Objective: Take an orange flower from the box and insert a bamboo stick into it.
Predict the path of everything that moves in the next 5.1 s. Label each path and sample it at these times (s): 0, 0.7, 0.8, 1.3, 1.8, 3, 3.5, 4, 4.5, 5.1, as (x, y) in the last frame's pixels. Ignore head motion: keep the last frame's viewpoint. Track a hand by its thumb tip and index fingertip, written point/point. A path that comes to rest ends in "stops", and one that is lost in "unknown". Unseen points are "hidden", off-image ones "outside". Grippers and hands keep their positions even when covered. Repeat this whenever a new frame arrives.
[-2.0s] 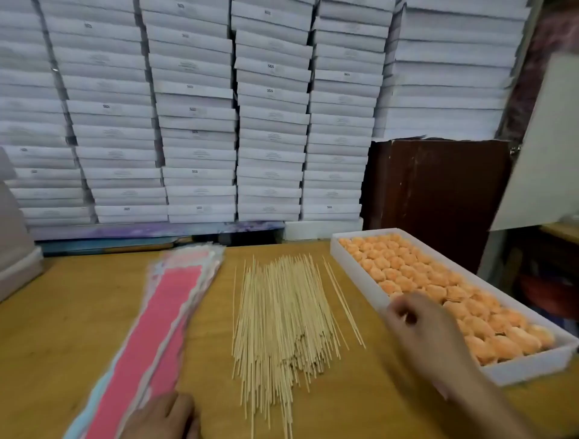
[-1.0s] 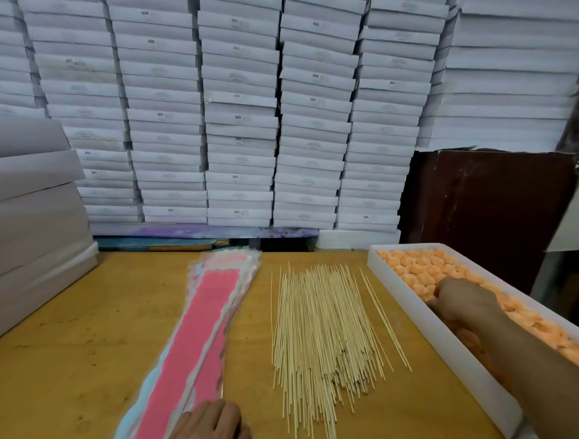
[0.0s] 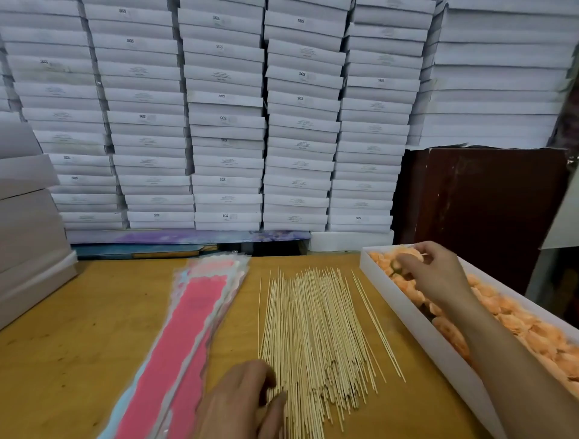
orange rose head: hidden (308, 290) (304, 294) (273, 280) (274, 282) (251, 266) (251, 261) (259, 262) (262, 264) (264, 266)
bamboo stick: hidden hidden hidden hidden hidden (316, 351) (316, 359) (315, 364) stops

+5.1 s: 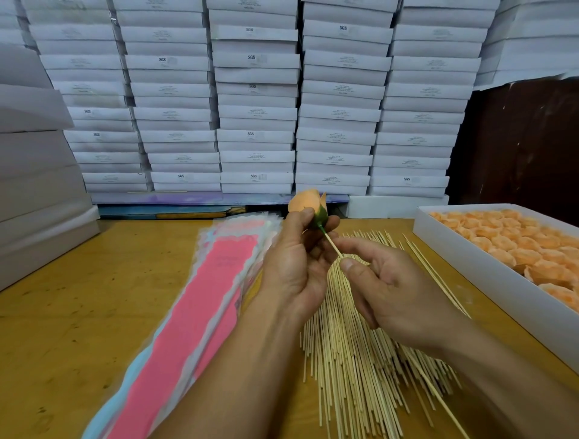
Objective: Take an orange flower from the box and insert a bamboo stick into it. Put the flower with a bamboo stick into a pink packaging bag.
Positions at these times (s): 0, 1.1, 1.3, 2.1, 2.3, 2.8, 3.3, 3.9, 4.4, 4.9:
orange rose head: (309, 206) (341, 206) (351, 206) (349, 216) (360, 219) (373, 214) (356, 210) (343, 223) (342, 224) (360, 216)
bamboo stick: (392, 333) (404, 321) (409, 322) (406, 323) (395, 327) (383, 328) (376, 330) (374, 332) (375, 337) (400, 331)
pink packaging bag: (192, 317) (192, 317) (192, 317) (211, 311) (233, 322) (329, 379) (355, 349) (334, 354) (339, 359) (331, 360)
left hand: (316, 214)/(326, 216) (308, 233)/(315, 237) (266, 226)/(274, 230) (233, 250)/(234, 251) (268, 234)/(264, 248) (358, 285)/(356, 276) (320, 253)/(310, 251) (298, 265)/(306, 238) (302, 263)/(306, 264) (302, 259)/(302, 263)
right hand: (340, 254)/(320, 234) (363, 247)/(345, 255) (369, 245)/(352, 252) (370, 252)/(353, 260) (366, 258)/(358, 268) (367, 254)/(356, 265) (357, 257)/(344, 265) (355, 275)/(339, 285) (355, 279)/(342, 290) (371, 262)/(359, 272)

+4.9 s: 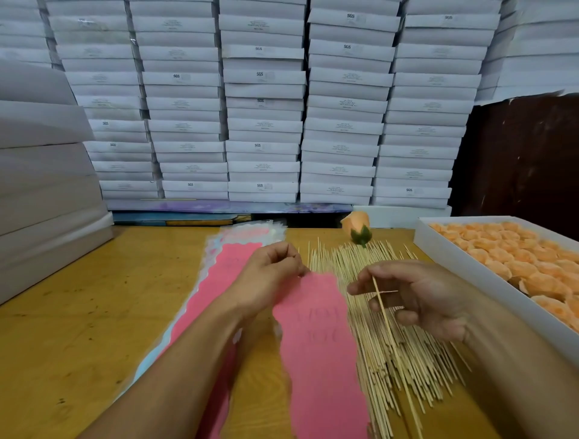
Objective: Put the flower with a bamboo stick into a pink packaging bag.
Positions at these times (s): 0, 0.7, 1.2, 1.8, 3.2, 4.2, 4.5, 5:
orange rose head: (357, 227) (398, 181) (405, 186) (365, 193) (335, 249) (321, 276) (303, 259) (342, 231)
bamboo stick: (393, 337) (351, 233) (359, 240) (352, 251) (342, 274) hidden hidden hidden
pink packaging bag: (321, 358) (338, 366) (324, 367) (324, 377) (346, 374) (318, 365) (311, 355) (317, 342)
left hand: (303, 267)/(302, 271) (328, 285)/(327, 283) (318, 285)/(320, 284) (324, 290)/(326, 288) (325, 278)/(327, 280) (306, 250)/(306, 256) (284, 241)/(285, 246) (296, 239)/(294, 252)
right hand: (367, 271)/(356, 281) (382, 206)/(373, 200) (392, 211)/(381, 207) (358, 220)/(350, 222) (338, 244)/(326, 252) (332, 231)/(320, 248) (310, 294)/(311, 310) (334, 267)/(338, 271)

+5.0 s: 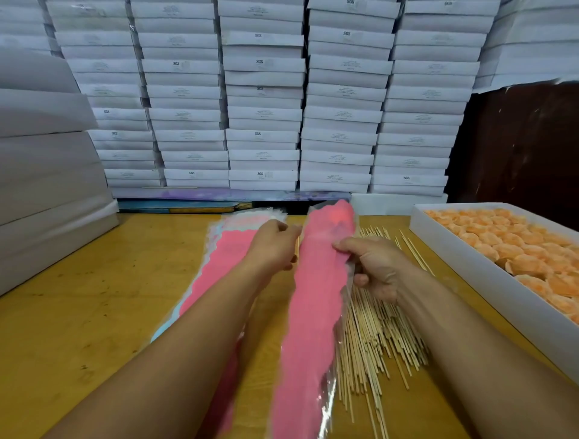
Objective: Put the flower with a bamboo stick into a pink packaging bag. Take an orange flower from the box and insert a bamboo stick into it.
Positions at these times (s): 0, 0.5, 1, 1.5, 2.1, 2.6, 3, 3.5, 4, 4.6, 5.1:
orange rose head: (339, 215) (357, 211) (356, 207) (311, 188) (300, 165) (212, 166) (158, 220) stops
pink packaging bag: (315, 312) (315, 306) (317, 302) (296, 288) (288, 279) (172, 264) (98, 294) (96, 298) (125, 265) stops
left hand: (296, 223)/(294, 236) (336, 263)/(319, 263) (332, 283)/(327, 265) (309, 252)/(302, 239) (307, 255)/(305, 250) (198, 250)/(197, 237) (124, 285)/(119, 278) (132, 268)/(107, 263) (327, 234)/(329, 242) (343, 239)/(335, 232) (344, 244)/(338, 241)
right hand: (331, 249)/(335, 253) (343, 239)/(346, 248) (341, 237)/(340, 247) (320, 237)/(316, 270) (290, 293)/(290, 297) (307, 265)/(306, 285) (325, 261)/(322, 273) (332, 263)/(335, 276) (341, 253)/(339, 263) (442, 225)/(437, 231) (487, 255)/(478, 246)

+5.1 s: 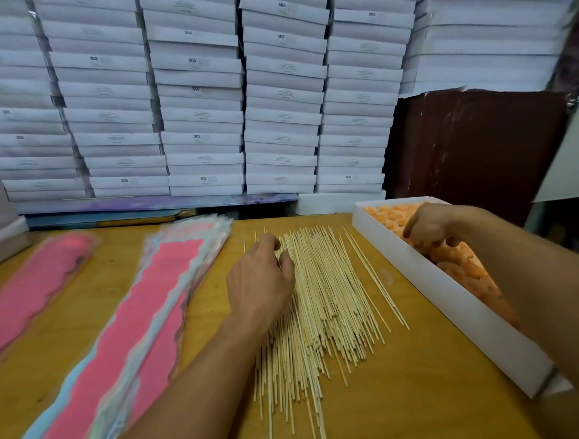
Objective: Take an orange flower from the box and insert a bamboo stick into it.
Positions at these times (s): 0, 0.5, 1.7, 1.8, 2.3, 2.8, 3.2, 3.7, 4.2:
orange rose head: hidden hidden (375, 214) (351, 220) (290, 249) (266, 238) (259, 237) (254, 239) (241, 224)
bamboo stick: hidden hidden hidden hidden hidden hidden hidden (315, 297) (296, 309)
left hand: (284, 249)/(279, 246) (285, 250)/(280, 248) (306, 251)/(295, 245) (313, 253)/(297, 240) (298, 251)/(291, 245) (274, 240)/(251, 226) (266, 238)/(245, 227) (254, 236)/(245, 225) (240, 222)/(248, 225)
right hand: (415, 246)/(408, 238) (415, 253)/(423, 248) (372, 206)/(377, 211) (347, 212)/(350, 219) (278, 229)/(289, 249) (290, 259)/(308, 256) (300, 256)/(302, 252) (301, 250)/(296, 252) (274, 239)/(258, 254)

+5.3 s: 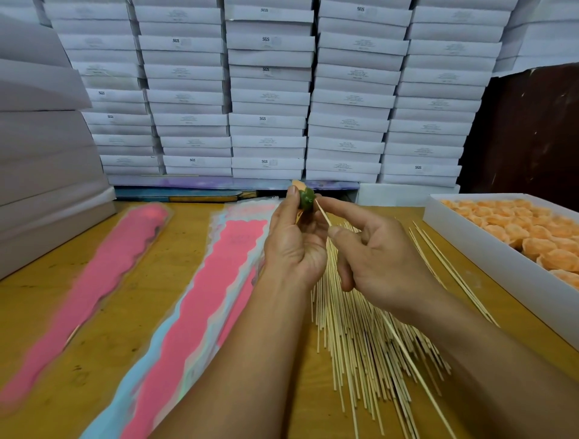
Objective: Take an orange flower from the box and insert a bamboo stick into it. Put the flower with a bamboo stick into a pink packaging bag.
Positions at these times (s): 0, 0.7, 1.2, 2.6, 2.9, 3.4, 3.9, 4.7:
orange rose head: (302, 194) (306, 192) (307, 191) (304, 206) (307, 212) (313, 216) (351, 215) (342, 220)
bamboo stick: (382, 313) (383, 315) (384, 315) (394, 325) (386, 328) (400, 327) (415, 326) (414, 324)
left hand: (301, 188)/(303, 189) (305, 187)/(304, 189) (307, 186)/(305, 186) (309, 209)/(297, 205) (310, 213)/(300, 209) (319, 217)/(311, 216) (320, 215)/(302, 205) (236, 241)/(232, 250)
right hand: (332, 227)/(314, 191) (332, 226)/(316, 191) (331, 229)/(315, 192) (330, 236)/(312, 214) (330, 236)/(310, 226) (336, 230)/(318, 241) (359, 234)/(346, 236) (355, 239)/(342, 242)

